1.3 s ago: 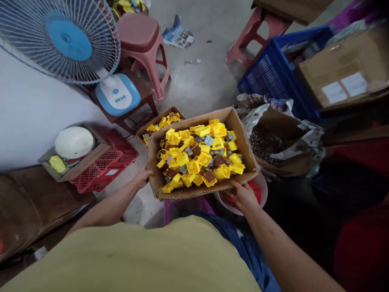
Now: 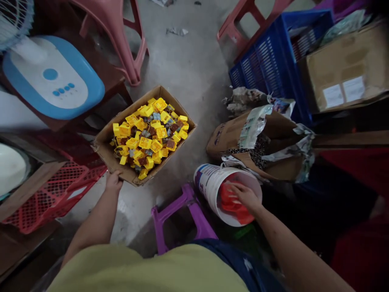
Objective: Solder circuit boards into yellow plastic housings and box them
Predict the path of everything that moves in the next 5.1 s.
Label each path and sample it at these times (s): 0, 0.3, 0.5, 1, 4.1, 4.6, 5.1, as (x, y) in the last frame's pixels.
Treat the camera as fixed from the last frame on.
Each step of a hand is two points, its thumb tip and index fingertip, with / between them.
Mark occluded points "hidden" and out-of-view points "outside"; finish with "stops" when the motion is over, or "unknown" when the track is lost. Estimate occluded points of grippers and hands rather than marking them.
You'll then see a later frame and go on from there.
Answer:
left hand: (122, 165)/(119, 162) (128, 177)/(130, 176) (156, 188)/(159, 189) (254, 217)/(254, 218) unknown
right hand: (227, 185)/(225, 184) (253, 230)/(252, 226) (259, 257)/(256, 249) outside unknown

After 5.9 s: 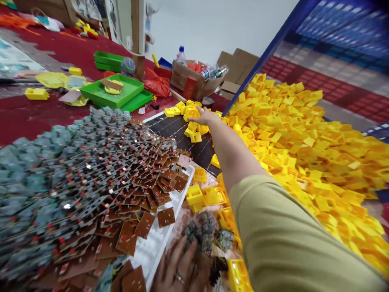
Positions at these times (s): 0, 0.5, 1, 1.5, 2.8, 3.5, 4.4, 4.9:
heap of yellow plastic housings: (286, 154) (271, 161) (265, 167) (269, 168) (287, 171) (277, 178) stops
left hand: (202, 273)/(207, 260) (188, 279)/(201, 259) unknown
right hand: (188, 120)/(196, 111) (222, 150)/(226, 145) (266, 123)/(268, 122) (282, 151)/(281, 137) (307, 227)/(321, 197) outside unknown

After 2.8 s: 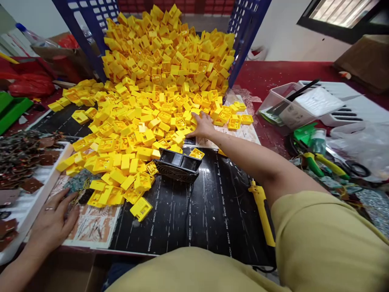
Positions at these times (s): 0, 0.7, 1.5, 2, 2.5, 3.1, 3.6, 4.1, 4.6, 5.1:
yellow soldering iron: (261, 207) (261, 200) (254, 270) outside (225, 260) (163, 222) (179, 228) (174, 225) (171, 224) (163, 227)
yellow plastic housing: (141, 209) (141, 209) (141, 209) (141, 209) (141, 209) (139, 218) (145, 227) (152, 221) (150, 227) (149, 227)
yellow plastic housing: hidden hidden hidden hidden hidden (116, 217) (124, 226) (136, 228) (139, 228) (139, 228)
yellow plastic housing: hidden hidden hidden hidden hidden (137, 194) (137, 194) (137, 194) (113, 213) (122, 228)
heap of yellow plastic housings: (149, 109) (149, 118) stops
left hand: (80, 202)/(77, 193) (81, 201)/(78, 189) (260, 289)/(253, 273) outside (107, 200)/(123, 186) (103, 234)/(113, 214) (113, 236)/(120, 225) (132, 237)/(135, 213) (112, 224)/(114, 218) (109, 242)/(116, 218)
right hand: (185, 140)/(193, 113) (254, 201)/(264, 202) outside outside (189, 256)/(187, 245) (136, 229)/(134, 219) (154, 224)/(153, 216) (151, 231)/(150, 225) (148, 244)/(147, 225) (141, 241)/(138, 228)

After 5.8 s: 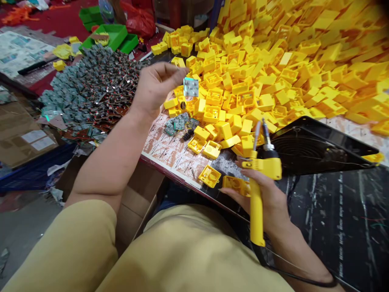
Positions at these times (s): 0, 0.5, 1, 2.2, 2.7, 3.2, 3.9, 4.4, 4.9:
yellow soldering iron: (258, 185) (246, 188) (331, 221) (291, 225) (321, 219) (285, 224) (287, 223) hidden hidden
yellow plastic housing: (246, 189) (254, 191) (264, 193) stops
small green circuit board: (191, 88) hidden hidden hidden hidden hidden hidden (202, 178) (201, 181)
left hand: (194, 72)/(184, 77) (201, 169)/(203, 171) (209, 169)/(209, 171) (212, 167)/(206, 167) (211, 168)/(207, 167) (210, 167)/(208, 167) (212, 167)/(208, 167) (212, 169)/(216, 155) (210, 171)/(208, 173)
right hand: (225, 188)/(241, 173) (217, 194)/(226, 177) (342, 218)/(342, 191) (274, 226)/(293, 234) (361, 234)/(328, 197) (271, 224)/(281, 215) (283, 223)/(281, 225) unknown

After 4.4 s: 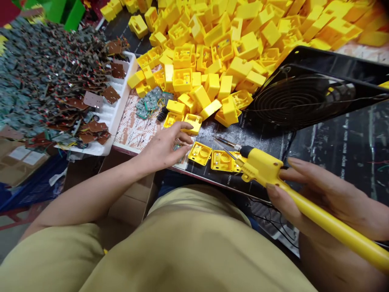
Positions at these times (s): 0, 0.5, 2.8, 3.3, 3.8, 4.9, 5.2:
yellow soldering iron: hidden hidden (261, 165) (244, 159) (246, 157) (283, 193) (300, 210)
left hand: (190, 147)/(193, 131) (190, 149)/(189, 153) (157, 176)/(155, 178) (149, 135)/(156, 139) (142, 58)/(138, 64) (207, 145)/(208, 146) (209, 145)/(208, 147)

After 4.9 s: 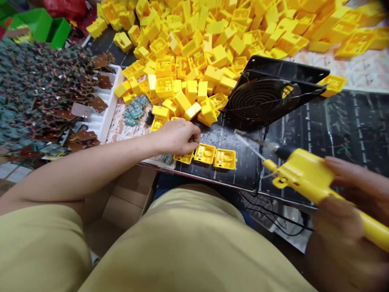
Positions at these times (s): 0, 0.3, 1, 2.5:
yellow soldering iron: (256, 178) (268, 190) (252, 188) (275, 181)

